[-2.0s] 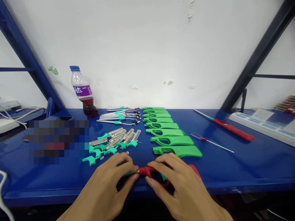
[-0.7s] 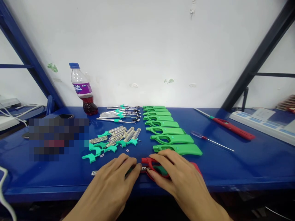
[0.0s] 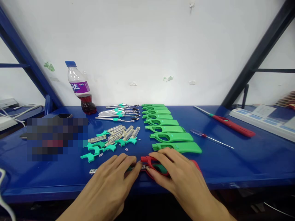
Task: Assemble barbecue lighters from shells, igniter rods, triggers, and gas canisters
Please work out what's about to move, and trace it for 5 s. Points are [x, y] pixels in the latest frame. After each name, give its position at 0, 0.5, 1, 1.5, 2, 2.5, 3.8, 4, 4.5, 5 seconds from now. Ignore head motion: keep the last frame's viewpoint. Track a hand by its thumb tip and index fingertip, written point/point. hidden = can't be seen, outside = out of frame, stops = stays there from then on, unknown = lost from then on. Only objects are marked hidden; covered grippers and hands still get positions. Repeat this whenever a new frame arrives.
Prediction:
red barbecue lighter with metal nozzle: [154, 169] [154, 169] [154, 169] [154, 169] [154, 170] [154, 170] [160, 168] stops
red lighter shell cover: [163, 166] [163, 166] [163, 166] [163, 165] [163, 165] [163, 165] [185, 160] stops
left hand: [116, 176]/[142, 165] [114, 176]/[142, 167] [121, 173]/[144, 167] [117, 175]/[146, 166] [115, 179]/[146, 170] [118, 174]/[148, 168] [146, 175]/[156, 162] [151, 176]/[157, 166] [149, 174]/[162, 164] [148, 171]/[163, 152]
right hand: [151, 167]/[150, 156] [150, 165]/[150, 156] [150, 166]/[150, 157] [150, 165]/[150, 155] [149, 167]/[149, 156] [149, 167]/[149, 157] [172, 156]/[166, 154] [170, 157]/[165, 155] stops

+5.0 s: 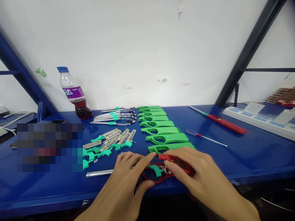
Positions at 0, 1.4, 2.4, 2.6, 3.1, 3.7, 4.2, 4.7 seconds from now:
red barbecue lighter with metal nozzle: [156, 171] [155, 171] [150, 172] [151, 172] [152, 172] [153, 172] [155, 179] [154, 178]
red lighter shell cover: [180, 163] [179, 168] [160, 171] [168, 168] [167, 170] [169, 171] [171, 178] [171, 178]
left hand: [144, 175]/[158, 155] [140, 174]/[149, 155] [136, 166]/[145, 167] [136, 167]/[144, 167] [134, 167]/[144, 170] [133, 169]/[144, 174] [130, 180]/[145, 175] [116, 174]/[130, 173]
right hand: [164, 161]/[161, 160] [165, 167]/[161, 162] [142, 179]/[143, 161] [162, 173]/[158, 157] [174, 174]/[166, 167] [175, 176]/[167, 168] [176, 186]/[171, 172] [176, 185]/[172, 174]

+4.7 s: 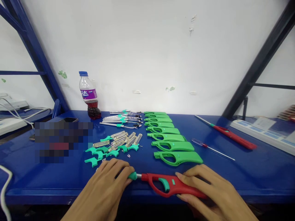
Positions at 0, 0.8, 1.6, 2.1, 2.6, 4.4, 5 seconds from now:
red barbecue lighter with metal nozzle: [160, 183] [162, 185] [159, 190] [160, 189] [158, 183] hidden hidden
red lighter shell cover: [177, 184] [180, 187] [176, 194] [177, 194] hidden hidden hidden
left hand: [124, 174]/[136, 175] [129, 188]/[150, 177] [135, 184]/[143, 178] [137, 182]/[144, 175] [127, 182]/[143, 177] unknown
right hand: [182, 192]/[177, 181] [186, 193]/[175, 178] [179, 201]/[169, 183] [181, 200]/[172, 181] [182, 197]/[177, 173] unknown

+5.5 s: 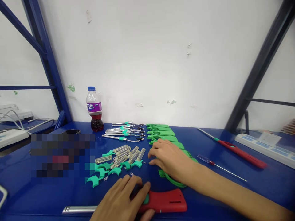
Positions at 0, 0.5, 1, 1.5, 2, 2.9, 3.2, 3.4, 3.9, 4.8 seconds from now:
tiny metal screw: [145, 163] [145, 163] [145, 163] hidden hidden hidden [160, 157] [183, 188] [176, 191] [175, 191]
right hand: [151, 162]/[151, 160] [147, 159]/[148, 163] [155, 157]/[156, 161] [146, 162]/[149, 162] [145, 162]/[146, 163] [149, 151]/[143, 151] [166, 161]/[158, 161] [189, 186]/[186, 192] [182, 191]/[178, 195] [185, 196]/[175, 194]

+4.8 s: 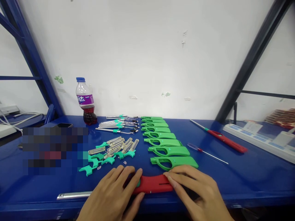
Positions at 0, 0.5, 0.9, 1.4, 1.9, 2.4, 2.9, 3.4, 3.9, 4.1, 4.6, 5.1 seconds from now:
clear-handled screwdriver: [206, 153] [206, 153] [206, 153] [206, 153] [204, 161] [203, 164] [208, 156] hidden hidden hidden hidden hidden
right hand: [172, 179]/[164, 178] [177, 178]/[167, 176] [200, 149]/[196, 142] [202, 149]/[201, 148] [205, 148]/[201, 149] [196, 153]/[194, 149] [198, 151]/[196, 144] [215, 153]/[223, 137] [196, 160]/[206, 146] [195, 160]/[206, 147] [193, 160]/[201, 147] [192, 160]/[198, 146]

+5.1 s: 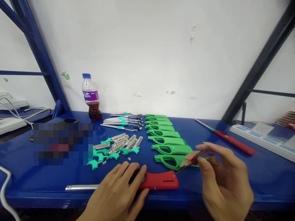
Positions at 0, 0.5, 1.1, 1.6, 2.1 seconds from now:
clear-handled screwdriver: [194, 161] [190, 159] [182, 162] [182, 159] [183, 162]
right hand: [198, 159]/[206, 145] [189, 158]/[197, 142] [178, 159]/[180, 148] [174, 156]/[178, 147] [174, 158]/[181, 152]

